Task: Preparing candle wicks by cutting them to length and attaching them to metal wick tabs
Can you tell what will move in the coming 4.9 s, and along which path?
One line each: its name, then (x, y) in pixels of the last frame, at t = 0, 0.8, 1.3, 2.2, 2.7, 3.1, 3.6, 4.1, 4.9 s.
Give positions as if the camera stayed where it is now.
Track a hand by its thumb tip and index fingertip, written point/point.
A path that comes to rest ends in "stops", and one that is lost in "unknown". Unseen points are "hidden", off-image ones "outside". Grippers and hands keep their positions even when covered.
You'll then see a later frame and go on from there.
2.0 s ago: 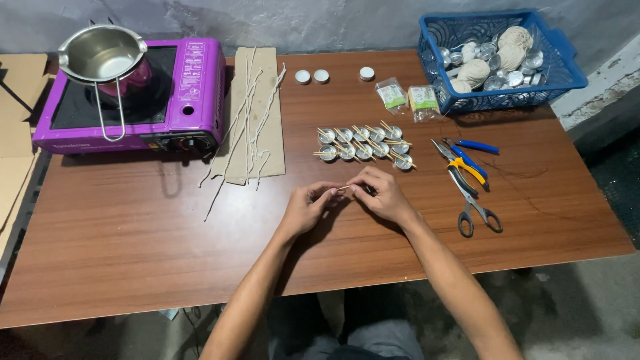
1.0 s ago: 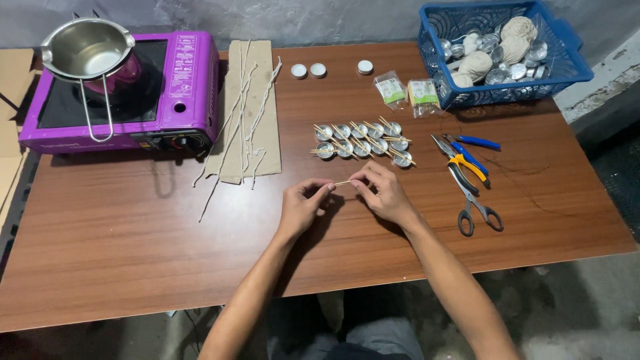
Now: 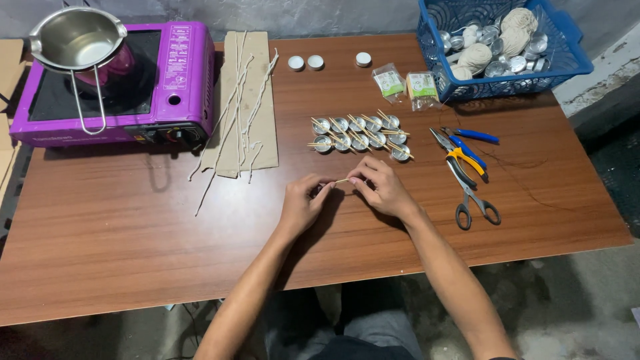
pair of wooden toothpicks: (341, 181) (336, 174) (338, 179) (338, 182) (338, 181) (338, 183) (338, 182) (336, 190) (335, 193)
short white wick piece: hidden (362, 178) (359, 171) (352, 177) (340, 178) (339, 180) (339, 179) (342, 187) (341, 190)
left hand: (335, 185)/(337, 182) (323, 181)/(324, 184) (326, 185)/(328, 187) (327, 189)/(328, 190) (326, 188)/(327, 190) (327, 188)/(328, 190) stops
right hand: (351, 180)/(349, 180) (369, 181)/(373, 177) (362, 174)/(362, 172) (355, 180)/(354, 177) (346, 184)/(346, 179) (344, 186)/(344, 180) (346, 185)/(344, 175) (344, 191)/(339, 184) (341, 193)/(339, 193)

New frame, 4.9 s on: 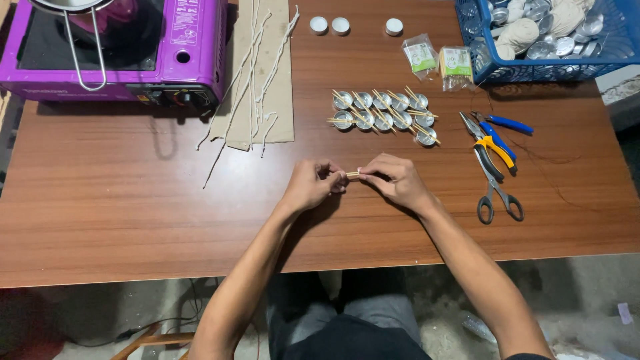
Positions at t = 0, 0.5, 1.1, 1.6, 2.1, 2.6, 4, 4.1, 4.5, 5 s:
pair of wooden toothpicks: (352, 175) (358, 169) (362, 168) (362, 172) (361, 171) (360, 170) (361, 169) (360, 170) (361, 170) (366, 171)
left hand: (342, 174)/(344, 176) (350, 173)/(352, 167) (354, 176)/(359, 170) (353, 181)/(356, 181) (352, 181)/(356, 175) (349, 178)/(351, 172) (355, 180)/(356, 174) (352, 180)/(354, 175) (351, 182)/(353, 176) (357, 180)/(359, 179)
right hand: (359, 176)/(357, 176) (366, 172)/(365, 170) (366, 174)/(366, 171) (364, 176)/(365, 174) (364, 175)/(365, 174) (363, 172)/(366, 173) (365, 172)/(367, 174) (365, 171)/(367, 173) (365, 170)/(365, 170) (372, 171)/(374, 163)

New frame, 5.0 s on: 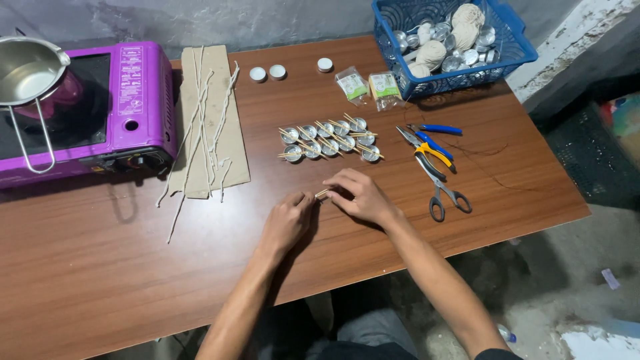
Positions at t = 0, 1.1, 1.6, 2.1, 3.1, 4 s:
pair of wooden toothpicks: (320, 195) (319, 194) (321, 192) (336, 183) (338, 182) (332, 185)
thin copper wire: hidden (443, 131) (448, 166) (425, 226) hidden hidden
left hand: (313, 205)/(315, 204) (317, 204)/(315, 206) (317, 206)/(316, 203) (329, 198)/(329, 194) (333, 193)/(334, 192) (331, 192)/(332, 190)
right hand: (325, 194)/(325, 186) (423, 112)/(423, 111) (418, 123)/(405, 127) (363, 178)/(358, 175) (352, 209)/(351, 209) (339, 184)/(336, 179)

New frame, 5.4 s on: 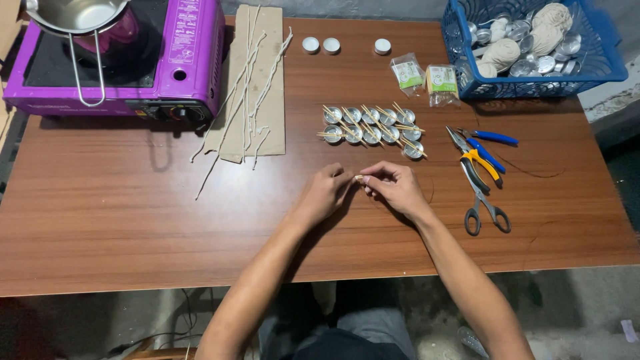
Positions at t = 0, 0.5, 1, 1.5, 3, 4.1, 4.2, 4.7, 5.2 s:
thin copper wire: (432, 190) (433, 188) (432, 186) hidden (431, 191) (427, 189) (427, 189) (426, 186) (420, 173)

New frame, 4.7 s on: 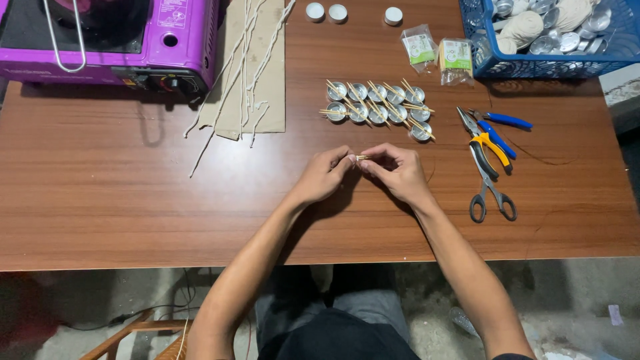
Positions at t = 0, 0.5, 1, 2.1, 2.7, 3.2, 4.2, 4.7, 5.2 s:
pair of wooden toothpicks: (360, 158) (359, 161) (357, 163) (359, 166) (358, 166) (358, 168) (356, 170) (356, 173) (360, 175)
thin copper wire: (433, 170) (429, 156) (429, 157) (432, 158) (433, 172) (430, 178) hidden hidden hidden
left hand: (350, 159)/(353, 164) (353, 161)/(352, 174) (352, 164)/(354, 174) (354, 167)/(352, 177) (353, 168)/(351, 177) (354, 169)/(352, 178) (350, 170)/(347, 179) (350, 170)/(346, 182) (353, 175)/(350, 184)
right hand: (360, 163)/(361, 153) (361, 166)/(360, 158) (360, 164)/(358, 161) (361, 171)/(361, 165) (360, 172)/(359, 165) (362, 172)/(360, 166) (361, 176)/(357, 171) stops

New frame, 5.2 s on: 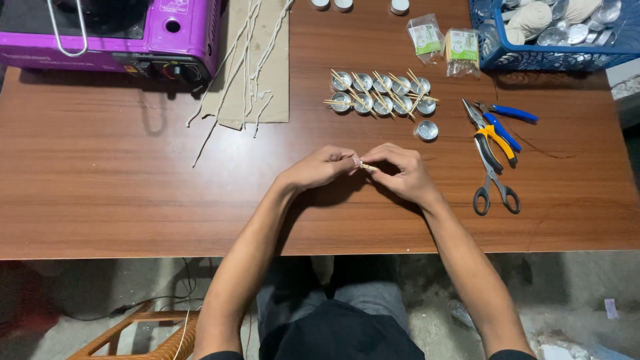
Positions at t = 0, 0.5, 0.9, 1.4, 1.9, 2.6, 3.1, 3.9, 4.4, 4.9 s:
pair of wooden toothpicks: (364, 166) (365, 172) (366, 179) (377, 201) (377, 192) (379, 191) (378, 196) stops
thin copper wire: hidden hidden hidden (439, 185) (446, 165) (437, 166) (409, 173) (425, 176) (420, 175) (416, 173)
blue-handled wire cutters: (497, 117) (497, 117) (497, 117) (497, 117) (497, 117) (497, 117) (497, 117) (501, 118) (528, 112) (440, 206)
left hand: (357, 166)/(354, 175) (357, 169)/(350, 179) (361, 173)/(350, 185) (370, 195)/(360, 204) (371, 186)/(361, 196) (372, 185)/(362, 196) (370, 190)/(359, 200) stops
right hand: (366, 169)/(362, 162) (372, 179)/(368, 166) (369, 186)/(373, 174) (380, 208)/(387, 197) (384, 197)/(385, 190) (382, 196)/(384, 190) (391, 205)/(396, 198) (508, 133)/(503, 123) (522, 123)/(528, 112) (443, 197)/(445, 220)

